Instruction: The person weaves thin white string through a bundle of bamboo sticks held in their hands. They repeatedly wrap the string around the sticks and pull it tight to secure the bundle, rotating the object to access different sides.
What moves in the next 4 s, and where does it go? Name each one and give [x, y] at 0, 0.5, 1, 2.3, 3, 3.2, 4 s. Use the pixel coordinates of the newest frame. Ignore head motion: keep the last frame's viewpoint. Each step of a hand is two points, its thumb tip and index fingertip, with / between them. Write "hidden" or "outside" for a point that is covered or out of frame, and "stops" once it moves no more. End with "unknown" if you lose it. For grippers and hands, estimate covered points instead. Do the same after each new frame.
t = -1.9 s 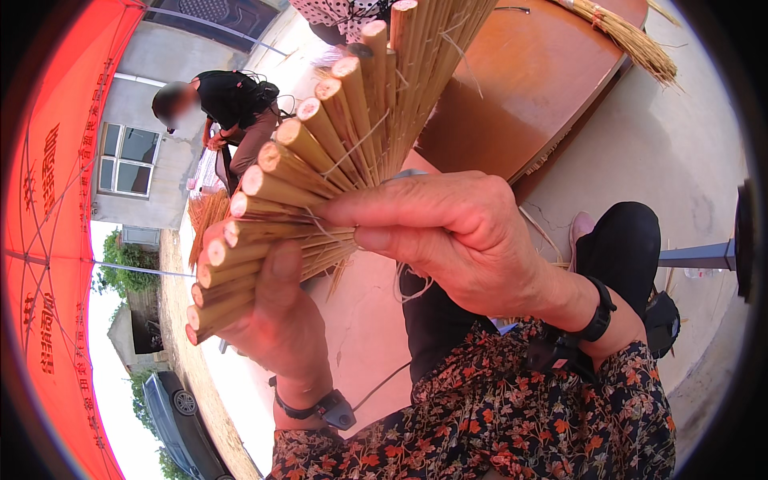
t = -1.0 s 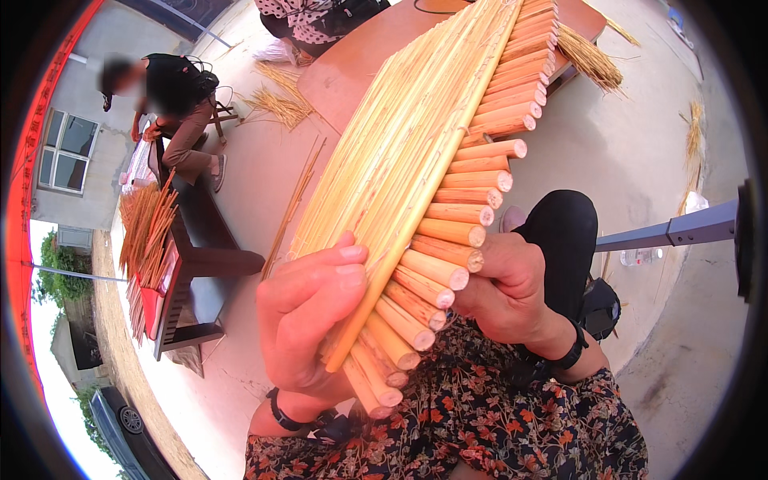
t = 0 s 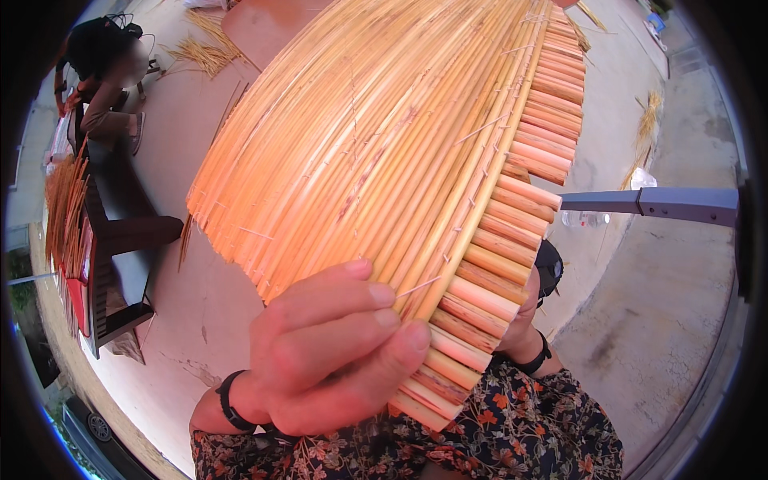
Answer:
woven bamboo stick mat: [396, 156] [395, 161] [387, 165] [381, 164] [379, 158] [380, 153] [361, 146]
left hand: [410, 338]/[426, 335] [419, 339]/[427, 333] [391, 338]/[412, 333] [383, 330]/[401, 321] [368, 311]/[391, 299] [369, 308]/[388, 297] [373, 286]/[369, 254]
right hand: [453, 306]/[446, 268] [426, 308]/[420, 272] [420, 306]/[412, 266] [422, 305]/[416, 249] [443, 300]/[418, 217] [442, 299]/[420, 216] [432, 243]/[407, 229]

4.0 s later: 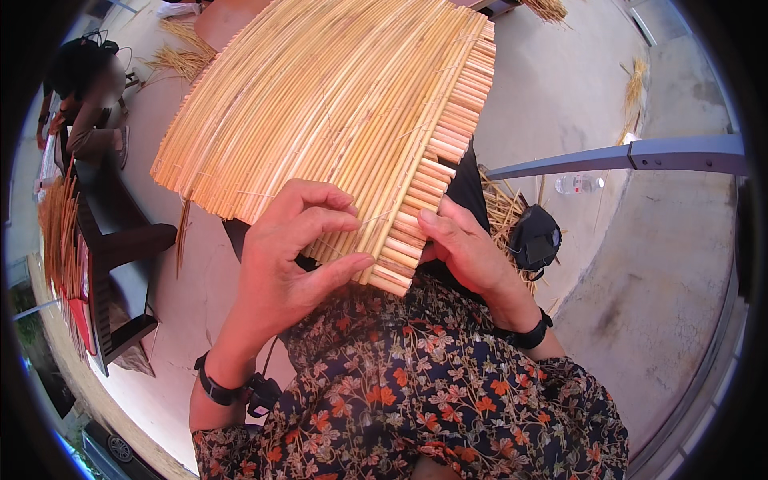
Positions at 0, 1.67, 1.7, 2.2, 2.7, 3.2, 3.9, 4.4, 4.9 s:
woven bamboo stick mat: [336, 120] [329, 124] [330, 123] [327, 125] [320, 147] stops
thin white string: [377, 220] [442, 155] [438, 149] [421, 140] [410, 231] [373, 215] [412, 229] stops
metal sewing needle: hidden [561, 47] [552, 45] [476, 85] hidden hidden hidden hidden hidden
left hand: [362, 259]/[355, 225] [391, 203]/[389, 195] [392, 200]/[389, 194] [333, 230]/[325, 215] [355, 252]/[369, 244] [363, 254]/[368, 233] stops
right hand: [418, 209]/[393, 200] [548, 75]/[528, 77] [548, 69]/[531, 70] [483, 104]/[479, 112] [415, 223]/[399, 208] [426, 216]/[391, 209] [412, 220]/[399, 209] [413, 217]/[403, 210] [421, 208]/[408, 207]

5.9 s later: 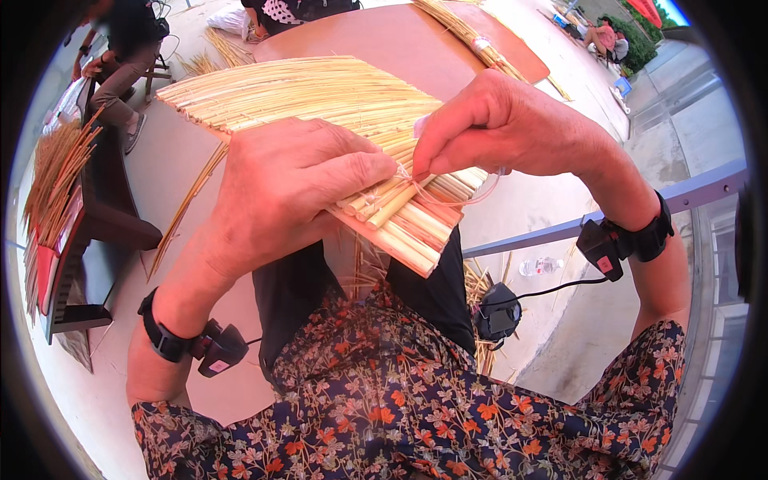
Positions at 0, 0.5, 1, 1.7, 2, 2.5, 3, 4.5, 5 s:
woven bamboo stick mat: [342, 114] [469, 36] [454, 18] [444, 0] [442, 3] outside outside [114, 60] [100, 61]
thin white string: [462, 202] hidden hidden hidden hidden [540, 17] [206, 82] [101, 176] [106, 195]
metal sewing needle: [414, 180] hidden hidden hidden hidden outside [170, 0] hidden hidden
left hand: [358, 193]/[377, 165] [408, 8]/outside outside outside outside unknown
right hand: [438, 166]/[424, 175] [544, 0]/[512, 0] [565, 1]/outside [584, 16]/outside [579, 7]/outside outside [281, 2]/outside [177, 148]/[95, 128] [194, 113]/[110, 130]

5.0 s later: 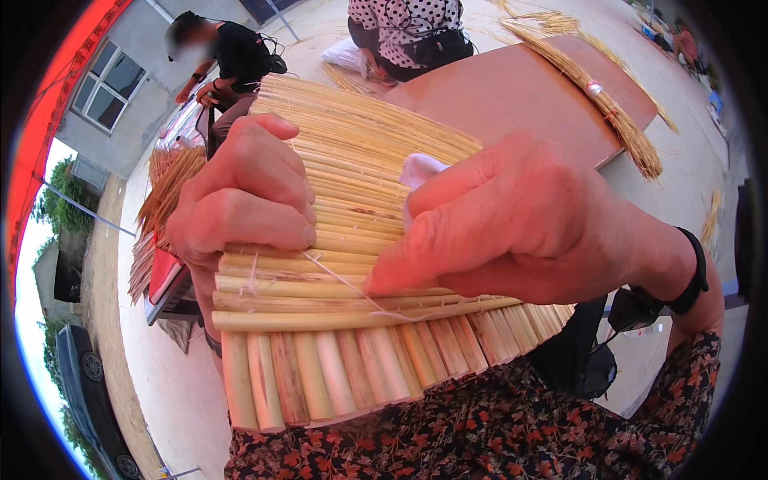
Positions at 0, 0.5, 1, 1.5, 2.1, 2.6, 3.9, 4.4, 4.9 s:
woven bamboo stick mat: [360, 222] [514, 106] [537, 113] [542, 110] [517, 120] [529, 115] [538, 277] [551, 267] [551, 276]
thin white string: [386, 312] hidden hidden hidden hidden hidden [552, 313] [583, 318] [574, 319]
left hand: [325, 267]/[303, 230] [448, 96]/[423, 3] [460, 78]/outside [459, 67]/outside [454, 88]/[479, 1] [461, 81]/outside [458, 370]/[458, 344] [534, 356]/[554, 343] [536, 349]/[555, 337]
right hand: [440, 272]/[385, 276] [554, 99]/[519, 81] [577, 84]/[550, 74] [580, 81]/[556, 74] [566, 73]/[536, 74] [591, 106]/[532, 48] [610, 286]/[598, 265] [551, 359]/[553, 331] [557, 358]/[562, 343]

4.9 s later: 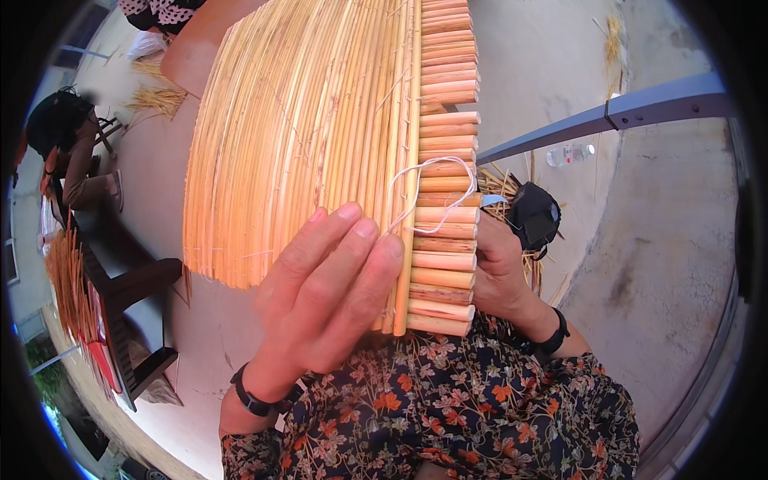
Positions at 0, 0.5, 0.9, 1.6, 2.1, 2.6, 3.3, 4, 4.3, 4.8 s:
woven bamboo stick mat: [336, 150] [339, 152] [339, 152] [337, 151] [327, 152] [263, 86] hidden hidden hidden outside
thin white string: [432, 190] [385, 237] [413, 238] hidden hidden [366, 222] hidden outside outside [358, 93]
metal sewing needle: hidden hidden hidden hidden hidden hidden hidden [685, 90] [661, 79] outside
left hand: [373, 266]/[389, 241] [373, 264]/[387, 245] [389, 270]/[404, 246] [383, 257]/[390, 236] [348, 248]/[349, 229] [248, 214]/[182, 170] unknown
right hand: [433, 255]/[425, 232] [479, 171]/[470, 177] [462, 162]/[443, 161] [430, 215]/[443, 199] [407, 238]/[413, 225] [452, 179]/[441, 178] unknown

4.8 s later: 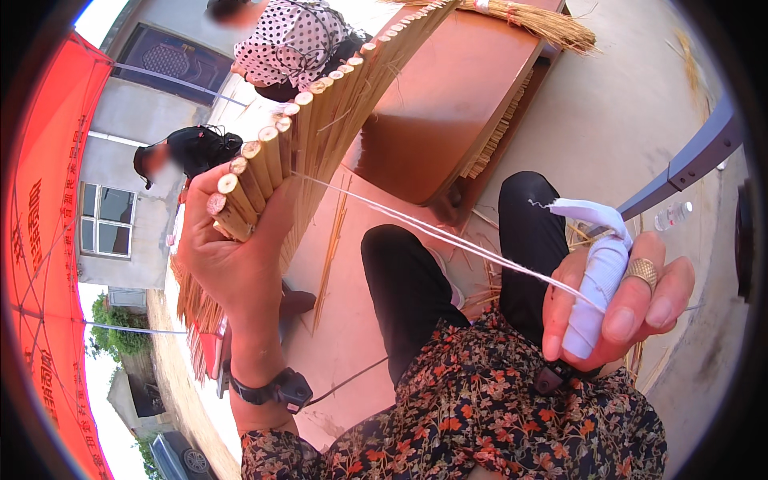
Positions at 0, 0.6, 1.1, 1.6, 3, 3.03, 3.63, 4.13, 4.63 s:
woven bamboo stick mat: [312, 132] [289, 140] [278, 135] [280, 136] [431, 229] [431, 228] [433, 223] [427, 225] [429, 218]
thin white string: [438, 234] [359, 246] [262, 183] [261, 184] hidden hidden hidden hidden hidden
metal sewing needle: [473, 166] [295, 185] hidden hidden hidden hidden hidden hidden hidden
left hand: [285, 185]/[243, 166] [266, 180]/[222, 163] [254, 183]/[221, 170] [254, 188]/[221, 174] [458, 321]/[459, 314] [459, 320]/[459, 314] [461, 317]/[464, 315] [462, 318]/[466, 312] [458, 320]/[470, 310]
right hand: [662, 297]/[648, 313] [327, 202]/[313, 188] [303, 192]/[272, 173] [303, 201]/[275, 181] [501, 296]/[486, 283] [499, 296]/[485, 281] [496, 310]/[491, 282] [514, 301]/[493, 274] [529, 271]/[490, 249]

